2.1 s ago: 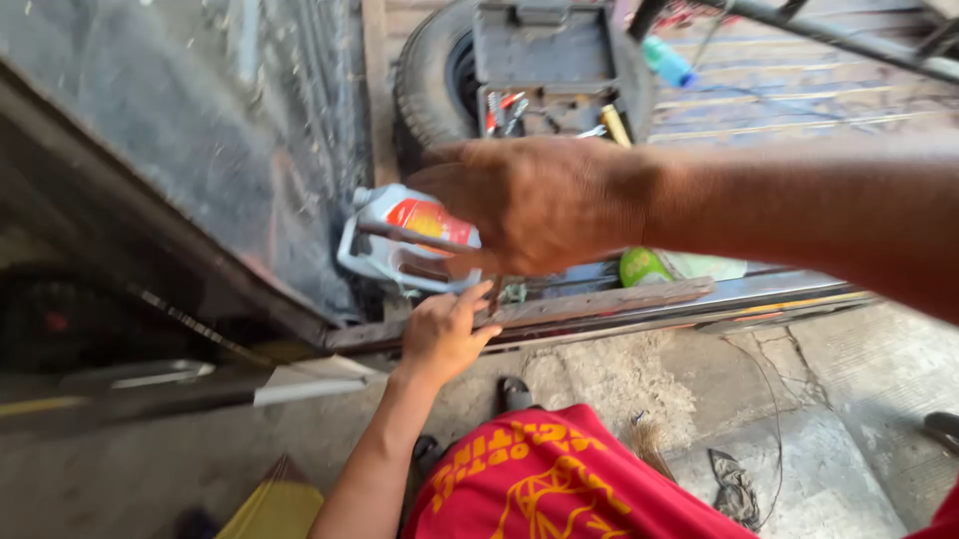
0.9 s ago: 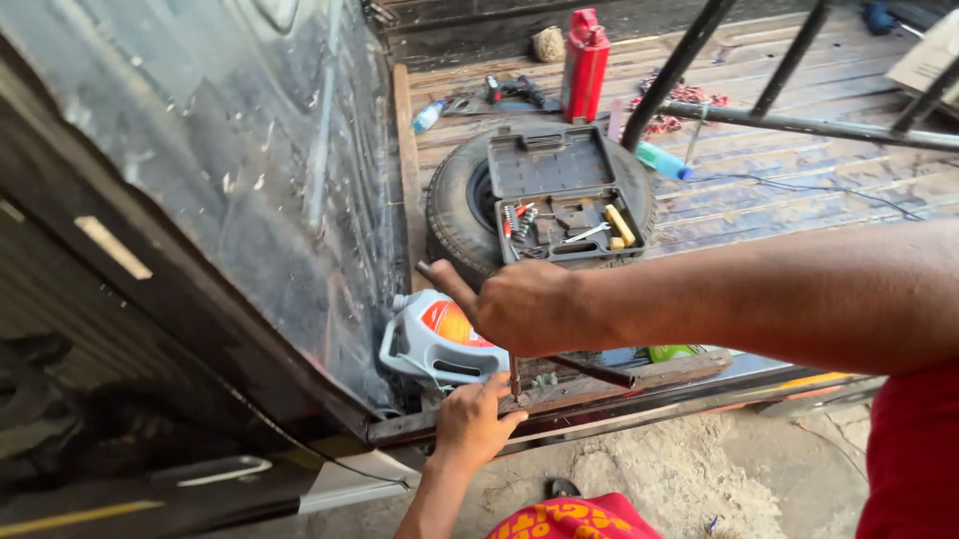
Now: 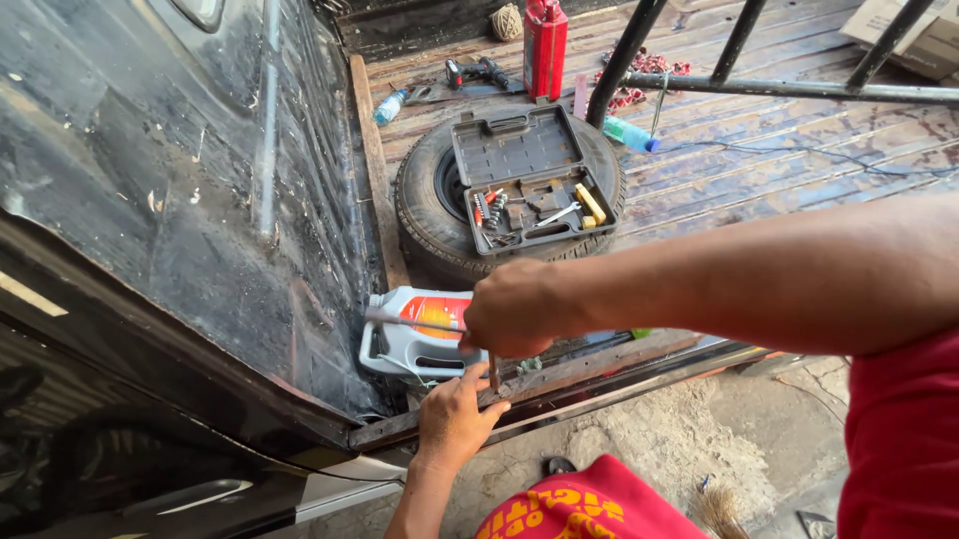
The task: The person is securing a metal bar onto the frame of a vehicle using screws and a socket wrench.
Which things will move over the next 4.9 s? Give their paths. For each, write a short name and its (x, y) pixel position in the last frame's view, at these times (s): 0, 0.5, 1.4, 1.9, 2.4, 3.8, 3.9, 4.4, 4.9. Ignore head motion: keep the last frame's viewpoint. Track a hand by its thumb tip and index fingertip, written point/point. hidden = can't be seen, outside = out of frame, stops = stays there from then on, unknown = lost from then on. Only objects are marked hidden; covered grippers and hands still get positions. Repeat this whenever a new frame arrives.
Y-shaped metal socket wrench: (482, 337) (484, 336) (475, 357) (479, 363) (485, 364) (472, 342) (476, 345) (478, 348) (498, 335)
right hand: (471, 366)/(511, 354) (471, 343)/(438, 346) (455, 375)/(500, 336) (458, 318)/(423, 305) (490, 364)/(498, 347) (461, 317)/(414, 338) (465, 344)/(434, 349) (470, 402)/(496, 343) (457, 343)/(505, 327)

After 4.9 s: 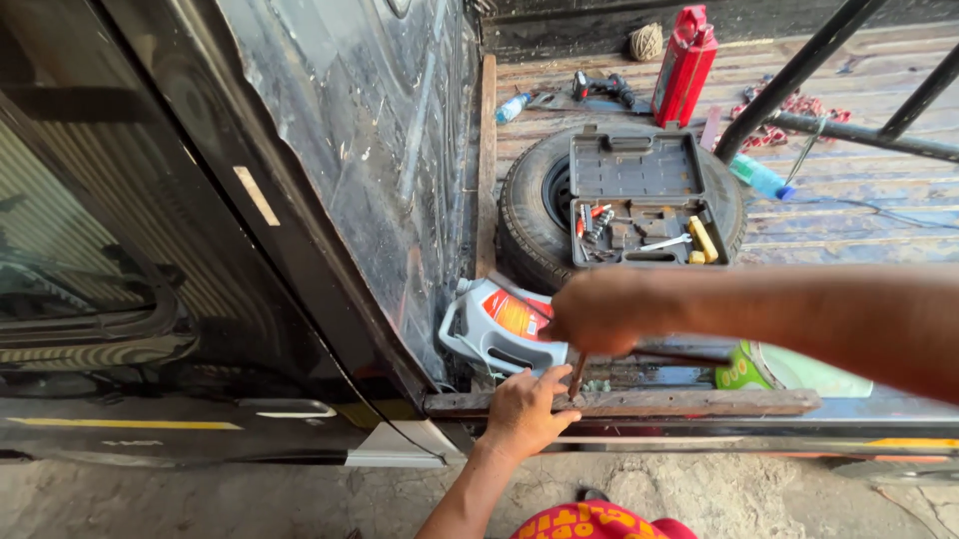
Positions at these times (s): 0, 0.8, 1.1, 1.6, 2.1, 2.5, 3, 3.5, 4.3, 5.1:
Y-shaped metal socket wrench: (592, 344) (573, 366) (577, 368) (579, 355) (574, 358) (549, 357) (549, 343) (556, 363) (544, 358) (573, 346)
left hand: (575, 415)/(567, 369) (576, 418)/(566, 368) (583, 418)/(576, 379) (584, 411)/(580, 375) (558, 416)/(541, 371) (560, 415)/(545, 377) (566, 417)/(548, 390) (567, 416)/(547, 394) (566, 415)/(550, 392) (569, 406)/(555, 385)
right hand: (550, 344)/(599, 339) (579, 395)/(612, 356) (575, 402)/(602, 355) (577, 382)/(589, 357) (567, 383)/(581, 348) (559, 376)/(582, 350) (576, 312)/(511, 279) (550, 366)/(614, 330) (582, 316)/(527, 337) (603, 333)/(581, 323)

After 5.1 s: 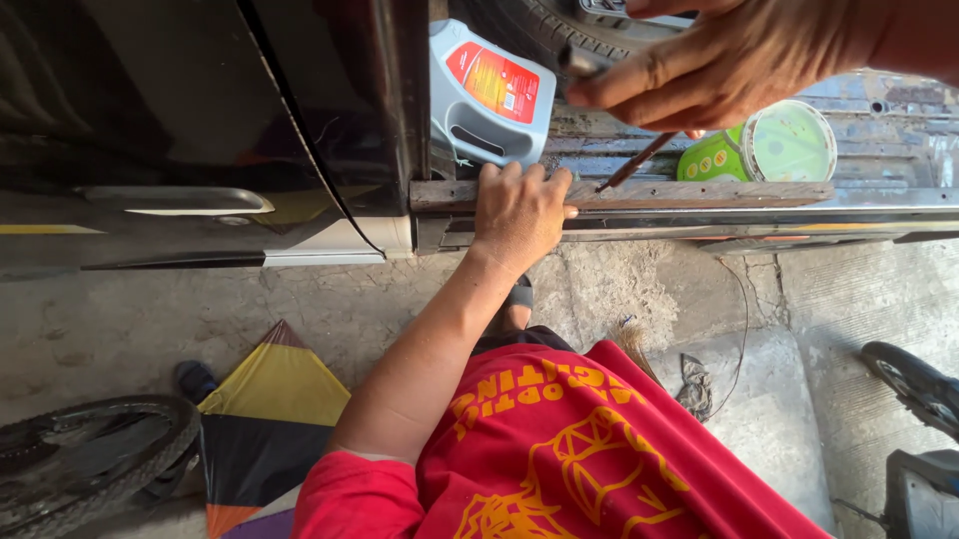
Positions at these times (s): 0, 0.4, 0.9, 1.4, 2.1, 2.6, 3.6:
Y-shaped metal socket wrench: (667, 127) (676, 141) (694, 96) (728, 77) stops
left hand: (575, 210)/(560, 186) (575, 201)/(559, 180) (570, 201)/(557, 168) (585, 202)/(560, 146) (617, 190)/(583, 125) (611, 177)/(576, 110) (648, 226)/(635, 208)
right hand: (683, 111)/(644, 99) (641, 147)/(723, 157) (671, 157)/(682, 60) unknown

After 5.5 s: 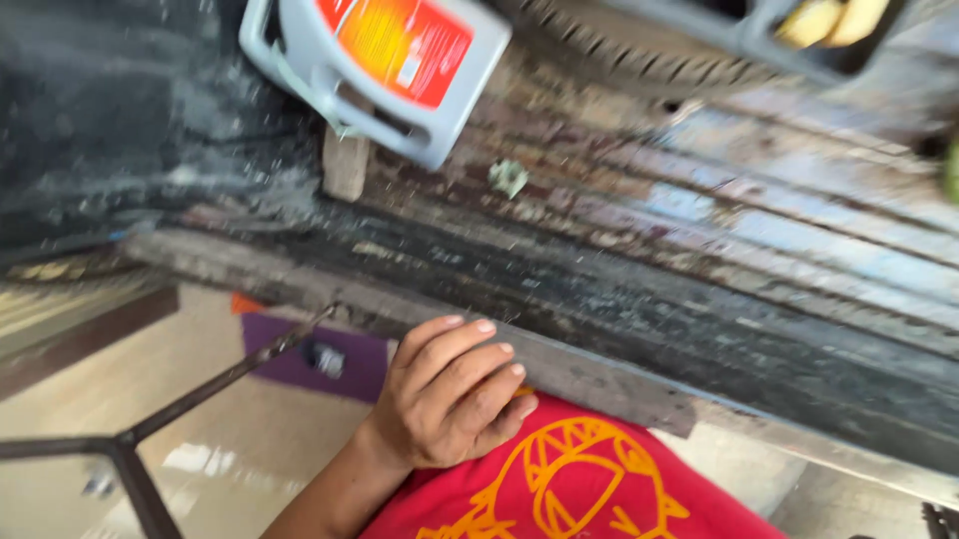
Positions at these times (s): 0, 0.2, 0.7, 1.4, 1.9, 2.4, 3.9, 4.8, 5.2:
Y-shaped metal socket wrench: (123, 443) (123, 443) (123, 443) (260, 368) (330, 330) (368, 354) (131, 255) stops
grey oil jug with red label: (378, 63) (378, 63) (378, 63) (378, 63) (378, 63) (378, 63) (378, 63) (389, 30) (349, 44)
green and white plastic bucket: (950, 168) outside stops
left hand: (532, 395)/(515, 367) (539, 394)/(523, 361) (556, 398)/(539, 350) (558, 409)/(547, 367) (383, 441)/(371, 430) (330, 402)/(306, 393) (568, 422)/(556, 394) (489, 469)/(472, 447) (479, 449)/(459, 433)
right hand: (847, 210)/(871, 172) (753, 268)/(766, 219) (606, 373)/(597, 322) (629, 408)/(638, 355) (636, 384)/(668, 372) (609, 370)/(623, 353) (769, 54)/(793, 39) (376, 138)/(378, 103) (367, 149)/(383, 131)

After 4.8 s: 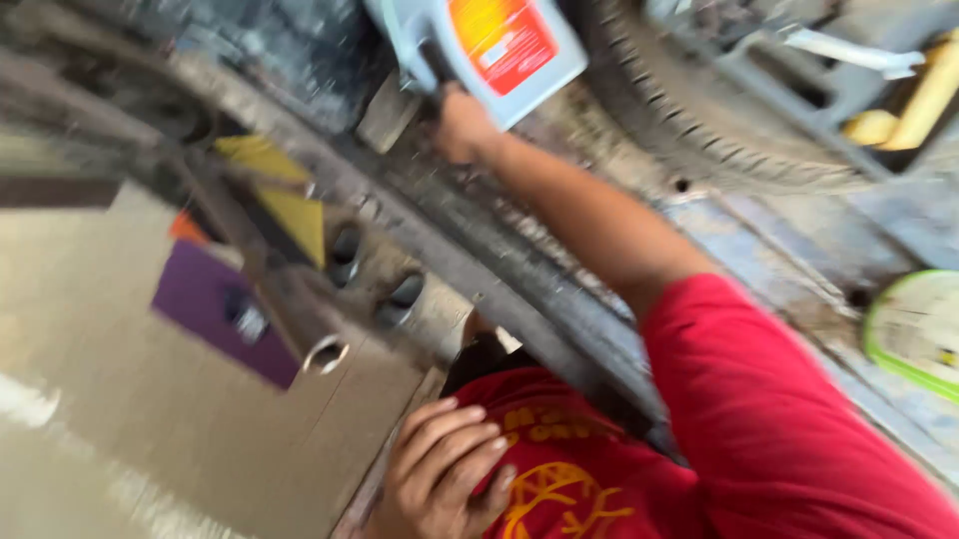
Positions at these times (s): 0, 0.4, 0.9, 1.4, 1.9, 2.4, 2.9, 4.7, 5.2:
Y-shaped metal socket wrench: (187, 157) (187, 157) (187, 157) (187, 157) (187, 157) (187, 157) (187, 157) (187, 157) (339, 316)
grey oil jug with red label: (482, 48) (452, 46) (470, 19) (483, 79) (551, 98) (475, 124) (454, 106) (410, 208) (410, 208)
left hand: (503, 467)/(494, 442) (483, 450)/(471, 429) (511, 440)/(503, 415) (534, 437)/(526, 413) (534, 443)/(525, 417) (555, 436)/(554, 403) (567, 465)/(565, 427) (324, 314)/(292, 271) (387, 300)/(385, 243)
right hand: (427, 135)/(440, 106) (423, 143)/(441, 132) (484, 129)/(489, 107) (513, 151)/(506, 128) (525, 99)/(525, 84) (522, 213)/(513, 190) (464, 192)/(461, 168) unknown

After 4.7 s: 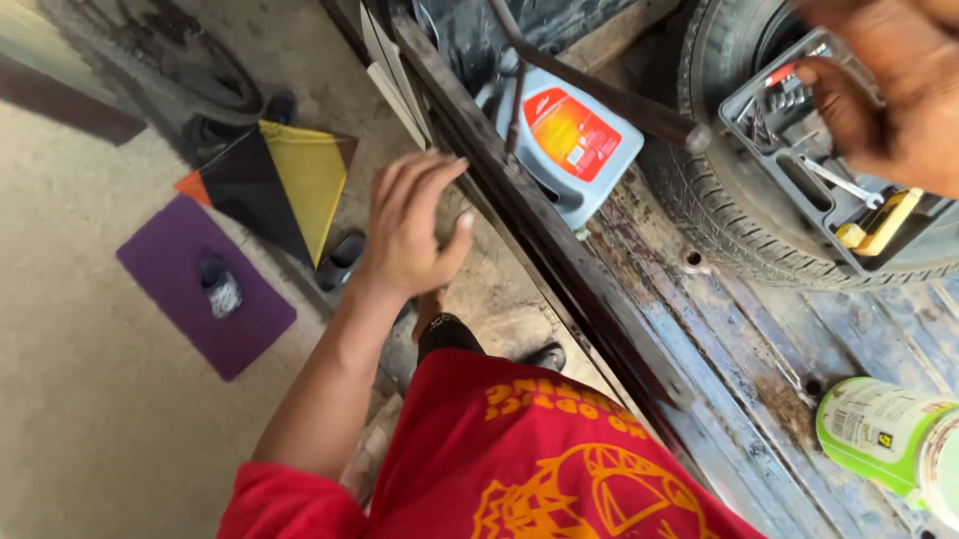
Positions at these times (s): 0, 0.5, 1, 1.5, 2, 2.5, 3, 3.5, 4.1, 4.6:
Y-shaped metal socket wrench: (524, 54) (484, 199) (475, 179) (547, 219) (559, 294) (513, 248) (515, 260) (545, 245) (561, 214) (548, 224)
left hand: (463, 216)/(459, 166) (483, 240)/(502, 188) (489, 253)/(508, 213) (501, 260)/(523, 219) (504, 275)/(517, 243) (501, 280)/(515, 247) (498, 276)/(507, 241) (503, 280)/(510, 245) (510, 269)/(519, 230) (517, 267)/(532, 231)

